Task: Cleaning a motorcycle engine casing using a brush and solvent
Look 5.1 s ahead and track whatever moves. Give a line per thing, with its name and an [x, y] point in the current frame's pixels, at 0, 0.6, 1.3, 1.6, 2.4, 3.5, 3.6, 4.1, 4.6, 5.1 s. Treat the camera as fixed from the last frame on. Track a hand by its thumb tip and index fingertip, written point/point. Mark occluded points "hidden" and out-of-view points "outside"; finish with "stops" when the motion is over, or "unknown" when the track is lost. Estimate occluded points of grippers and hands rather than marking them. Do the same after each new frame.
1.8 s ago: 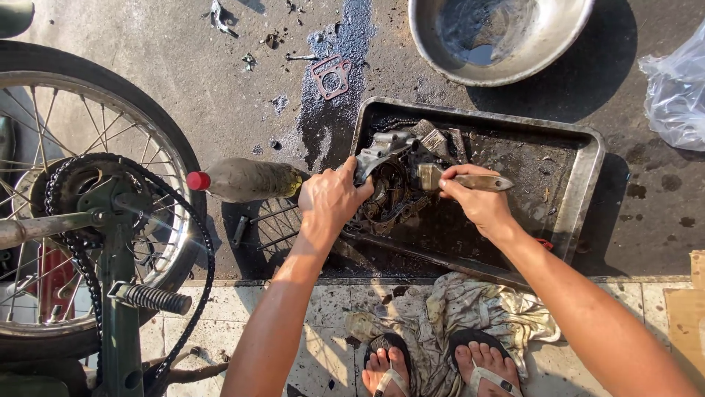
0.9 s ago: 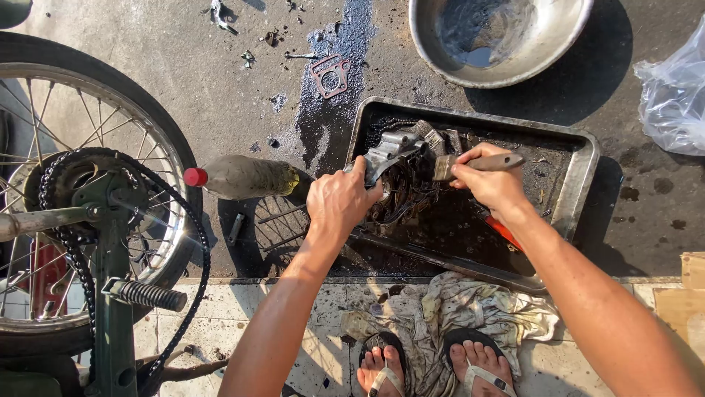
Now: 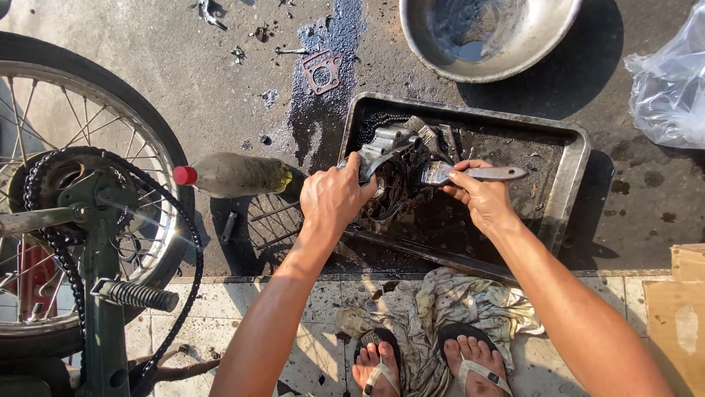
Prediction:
wooden-handled paintbrush: [465, 173] [472, 168] [457, 262] [456, 218] [451, 165] [455, 180] [443, 188] [456, 183] [463, 184] [459, 194]
left hand: [373, 177]/[349, 163] [378, 178]/[354, 162] [355, 179]/[341, 157] [348, 184]/[341, 159] [356, 180]/[343, 157] [357, 183]/[349, 171] stops
right hand: [447, 176]/[456, 170] [453, 172]/[459, 165] [445, 251]/[443, 253] [447, 221]/[443, 215] [429, 166]/[436, 160] [449, 188]/[438, 184] [445, 192]/[433, 188] [455, 194]/[443, 192] [463, 187]/[450, 184] [465, 194]/[450, 193]

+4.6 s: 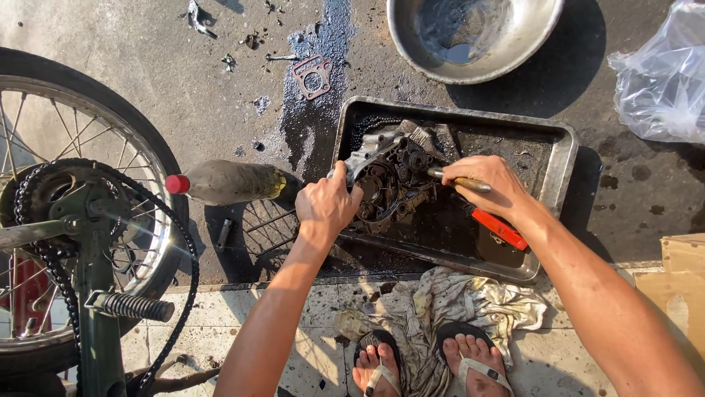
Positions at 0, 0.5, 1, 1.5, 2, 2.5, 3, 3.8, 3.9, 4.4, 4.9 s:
metal engine casing: [388, 176] [387, 174] [386, 178] [380, 190] [383, 189] [391, 185] [388, 184] [391, 187] [395, 190] [395, 182] [388, 183]
wooden-handled paintbrush: [455, 180] [451, 189] [444, 204] [450, 254] [449, 216] [437, 209] [444, 193] [457, 251] [458, 258] [467, 184] [464, 178]
left hand: [348, 184]/[343, 171] [348, 185]/[342, 171] [347, 188]/[337, 173] [335, 206]/[329, 194] [346, 203]/[336, 181] [400, 224]/[370, 162] [398, 219]/[368, 161] [376, 183]/[352, 164] [388, 188]/[357, 159] [408, 195]/[384, 151] [405, 204]/[396, 147]
right hand: [456, 183]/[442, 180] [457, 190]/[442, 189] [451, 193]/[434, 192] [452, 250]/[442, 245] [438, 225]/[433, 217] [429, 203]/[426, 200] [432, 204]/[425, 200] [456, 253]/[446, 252] [454, 251]/[446, 247] [446, 180]/[452, 176] [447, 179]/[454, 176]

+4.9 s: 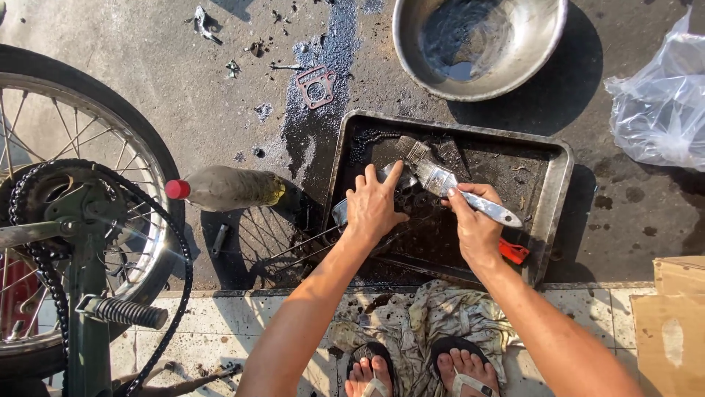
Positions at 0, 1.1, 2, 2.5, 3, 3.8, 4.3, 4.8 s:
wooden-handled paintbrush: [463, 195] [446, 243] [455, 234] [455, 266] [484, 207] [483, 198] [487, 206] [458, 209]
left hand: [404, 218]/[396, 162] [402, 220]/[400, 163] [395, 214]/[405, 159] [411, 210]/[407, 159] [413, 209]/[420, 164] [409, 212]/[424, 171] [408, 200]/[425, 180] [397, 191]/[406, 161]
right hand: [446, 195]/[453, 193] [429, 232]/[431, 232] [436, 225]/[436, 224] [452, 262]/[443, 259] [462, 205]/[468, 203] [461, 199]/[470, 192] [463, 205]/[471, 200] [438, 207]/[445, 204]

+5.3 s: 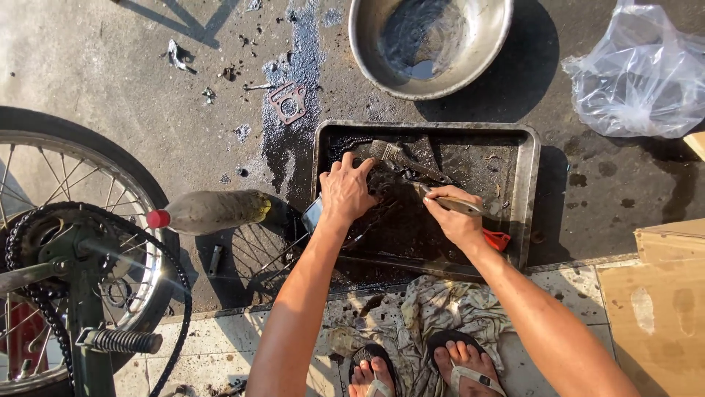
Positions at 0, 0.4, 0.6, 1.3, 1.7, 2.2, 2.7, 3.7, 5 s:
metal engine casing: [363, 196] [363, 193] [364, 199] [366, 201] [364, 202] [369, 228] [370, 230] [378, 224] [383, 224]
wooden-handled paintbrush: [444, 200] [437, 189] [441, 203] [432, 212] [431, 253] [440, 229] [428, 231] [449, 205] [449, 207]
left hand: [372, 200]/[372, 162] [371, 200]/[369, 165] [372, 200]/[369, 166] [372, 200]/[372, 168] [375, 216]/[364, 163] [394, 246]/[381, 194] [391, 250]/[390, 195] [400, 248]/[386, 199] [393, 236]/[392, 191]
right hand: [425, 200]/[426, 197] [414, 197]/[418, 195] [422, 200]/[424, 198] [416, 206]/[418, 203] [424, 252]/[418, 245] [412, 238]/[419, 236] [411, 234]/[413, 235] [435, 212]/[442, 208] [431, 213]/[435, 210]

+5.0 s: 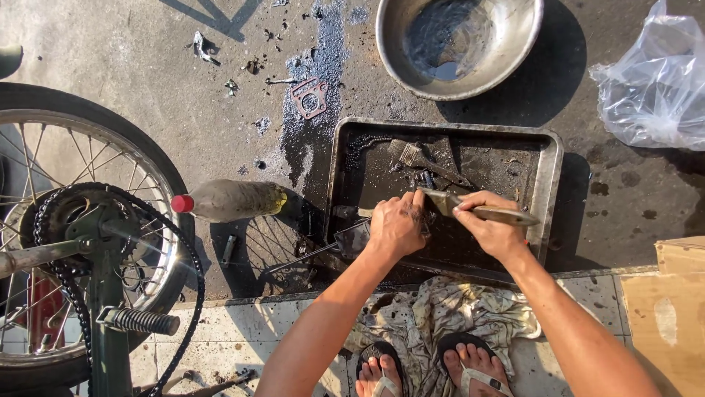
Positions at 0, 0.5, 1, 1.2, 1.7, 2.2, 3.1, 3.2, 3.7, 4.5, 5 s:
metal engine casing: [405, 223] [423, 185] [434, 167] [422, 171] [378, 154] [361, 152] [374, 141] [371, 138] [387, 124] [403, 131] [405, 132]
wooden-handled paintbrush: [474, 208] [491, 247] [442, 270] [444, 266] [443, 265] [446, 266] outside [262, 384] [377, 332] [380, 329] [429, 268]
left hand: [415, 235]/[416, 191] [424, 216]/[409, 167] [410, 207]/[397, 158] [395, 211]/[384, 164] [360, 185]/[341, 165] [341, 199]/[320, 138] [389, 156]/[345, 76] [391, 158]/[348, 73] [394, 148]/[357, 69] [399, 153]/[384, 76] [408, 152]/[387, 70]
right hand: [455, 213]/[460, 211] [471, 246]/[470, 240] [448, 273]/[435, 264] [453, 266]/[439, 255] [459, 257]/[446, 244] [463, 259]/[456, 245] [389, 187]/[374, 183] [402, 175]/[386, 172] [430, 162]/[413, 157] [425, 159]/[424, 159] [448, 150]/[454, 145]

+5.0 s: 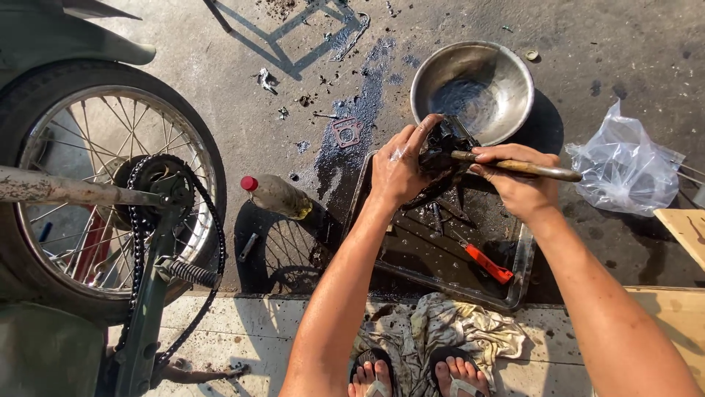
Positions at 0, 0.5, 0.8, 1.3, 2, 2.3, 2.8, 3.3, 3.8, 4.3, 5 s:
wooden-handled paintbrush: [501, 164] [447, 247] [442, 236] stops
red utility knife: [485, 261] [485, 261] [477, 257] [498, 213] [479, 193] [477, 203] [472, 205] [471, 204] [485, 193] [481, 195] [474, 226]
left hand: [436, 174]/[436, 114] [442, 175]/[443, 110] [439, 173]/[434, 105] [444, 177]/[444, 115] [439, 183]/[436, 117] [430, 176]/[434, 121] [430, 176]/[435, 120] [434, 176]/[438, 120] [432, 177]/[437, 121] [428, 176]/[434, 121] [416, 167]/[428, 132]
right hand: [471, 169]/[477, 164] [435, 271]/[447, 256] [481, 275]/[485, 255] [508, 235]/[505, 201] [500, 211]/[489, 178] [493, 215]/[485, 188] [489, 215]/[487, 188] [485, 216]/[486, 186] [499, 213]/[490, 183] [496, 215]/[486, 182] [487, 222]/[477, 198]

